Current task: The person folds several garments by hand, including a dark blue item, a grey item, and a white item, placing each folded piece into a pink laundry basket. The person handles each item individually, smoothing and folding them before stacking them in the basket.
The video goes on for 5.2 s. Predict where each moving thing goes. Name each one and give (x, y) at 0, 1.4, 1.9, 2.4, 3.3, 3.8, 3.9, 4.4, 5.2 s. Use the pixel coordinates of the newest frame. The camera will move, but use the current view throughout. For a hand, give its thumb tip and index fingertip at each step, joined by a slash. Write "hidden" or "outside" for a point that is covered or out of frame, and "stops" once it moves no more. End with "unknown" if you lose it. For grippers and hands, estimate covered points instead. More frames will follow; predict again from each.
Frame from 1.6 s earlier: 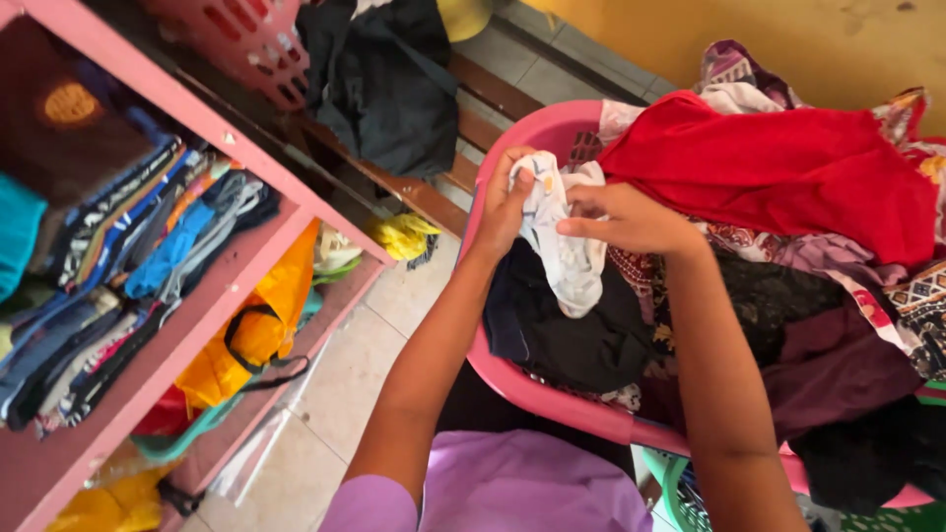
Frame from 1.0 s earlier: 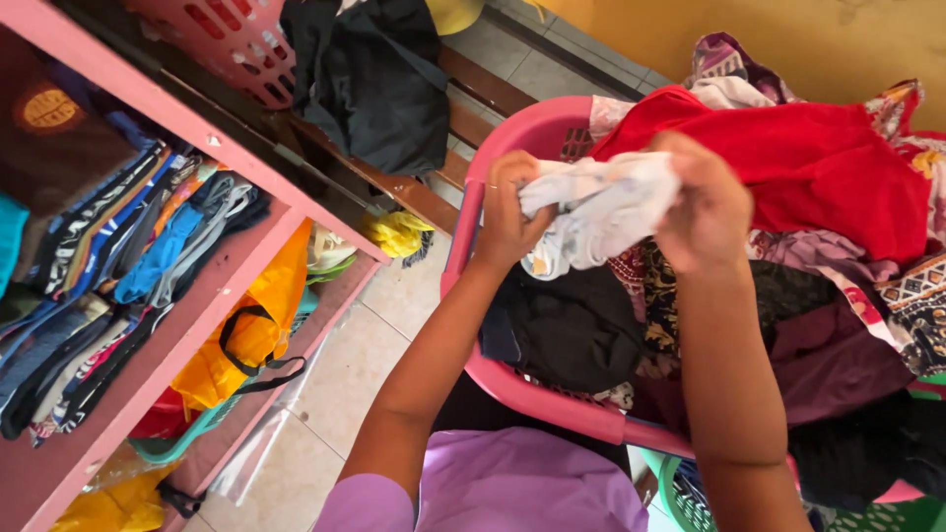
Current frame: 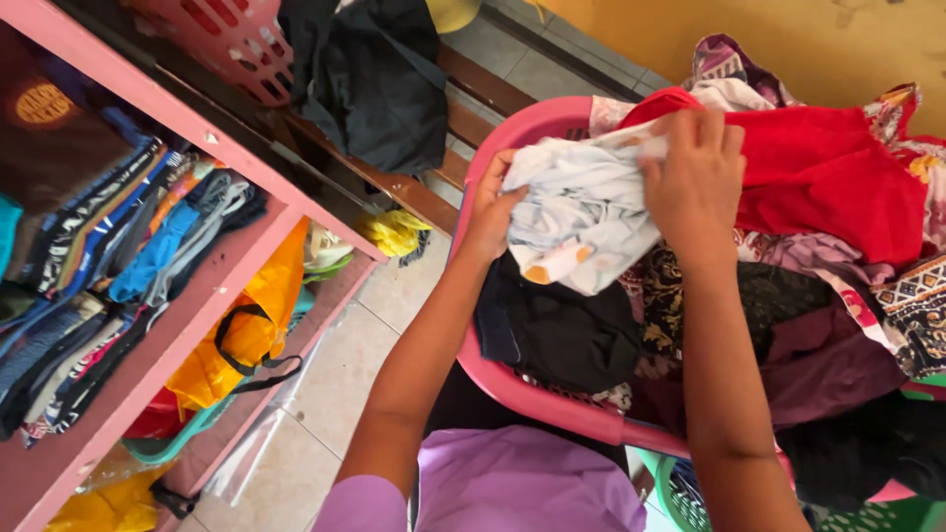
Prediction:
white printed shirt: (582, 210) (662, 170) (578, 221) (614, 240) (612, 215) (562, 217) (572, 217) (584, 223) (576, 213)
left hand: (533, 191)/(527, 159) (481, 163)/(483, 146) (533, 216)/(527, 172) (526, 203)/(535, 182) (565, 208)/(569, 204) (497, 183)/(512, 179) (475, 178)/(494, 176) (535, 189)/(539, 198) (458, 176)/(503, 164)
right hand: (631, 162)/(658, 135) (873, 158)/(879, 157) (598, 220)/(586, 187) (678, 177)/(725, 124) (676, 128)/(687, 123) (602, 188)/(608, 185) (642, 170)/(657, 169) (639, 162)/(663, 169) (694, 167)/(699, 144)

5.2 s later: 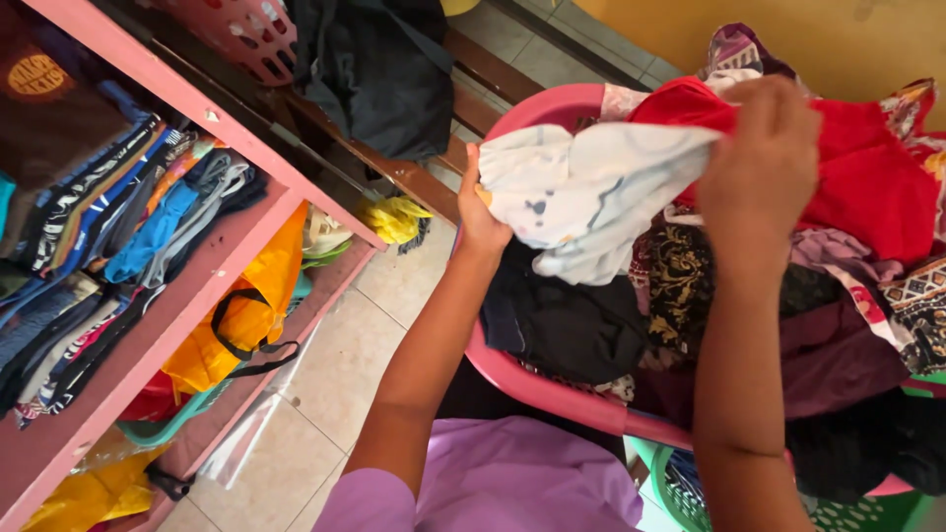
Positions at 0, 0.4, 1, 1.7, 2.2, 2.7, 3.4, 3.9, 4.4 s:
white printed shirt: (588, 192) (571, 226) (629, 190) (630, 168) (585, 174) (599, 209) (581, 191) (639, 91) (639, 163)
left hand: (469, 150)/(515, 140) (550, 197)/(547, 171) (556, 179)/(557, 178) (534, 200)/(534, 154) (532, 171)/(530, 164) (529, 170)/(531, 153) (436, 119)/(442, 109) outside (557, 229)/(553, 209)
right hand: (713, 149)/(721, 124) (582, 186)/(595, 173) (705, 115)/(710, 123) (716, 128)/(704, 147) (556, 208)/(573, 157) (713, 104)/(726, 103) (697, 161)/(716, 115) (870, 123)/(878, 87) (645, 279)/(650, 215)

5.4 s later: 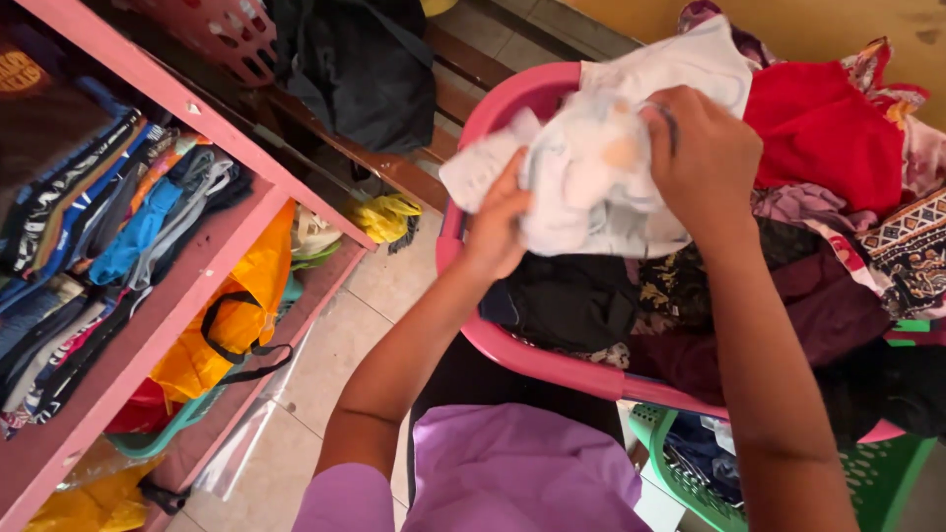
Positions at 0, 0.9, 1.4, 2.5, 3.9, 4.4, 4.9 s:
white printed shirt: (599, 160) (632, 182) (563, 155) (552, 174) (577, 180) (533, 150) (528, 162)
left hand: (540, 197)/(545, 145) (598, 220)/(584, 150) (506, 159)/(521, 134) (525, 150)/(519, 102) (547, 138)/(553, 143) (469, 98)/(496, 81) (489, 101)/(526, 85)
right hand: (642, 119)/(651, 108) (641, 149)/(632, 162) (549, 185)/(573, 172) (578, 194)/(588, 179) (667, 153)/(687, 138) (623, 162)/(627, 150) (567, 189)/(578, 168)

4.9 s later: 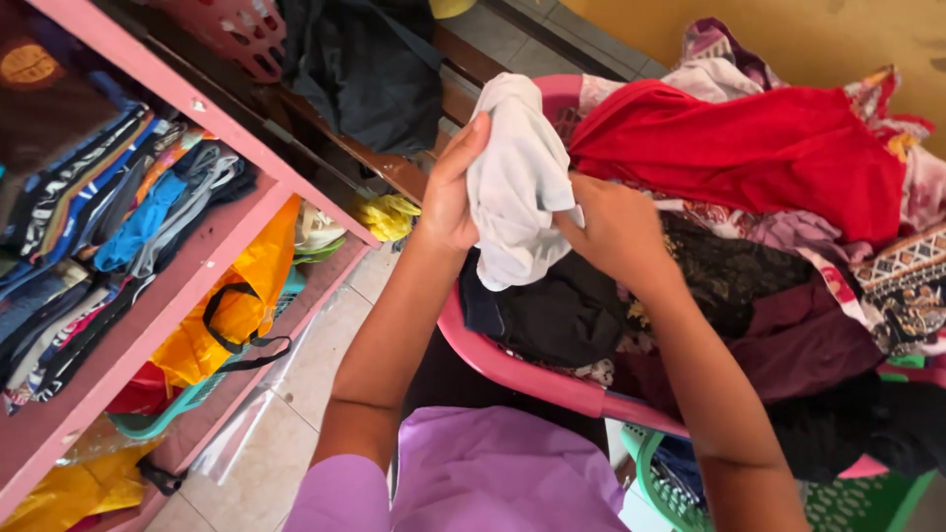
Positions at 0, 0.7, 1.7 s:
white printed shirt: (517, 180) (651, 157) (607, 126)
left hand: (479, 118)/(518, 101) (535, 143)/(539, 118) (526, 177)/(533, 151)
right hand: (557, 208)/(569, 187) (878, 56)/(866, 65) (670, 73)/(694, 38)

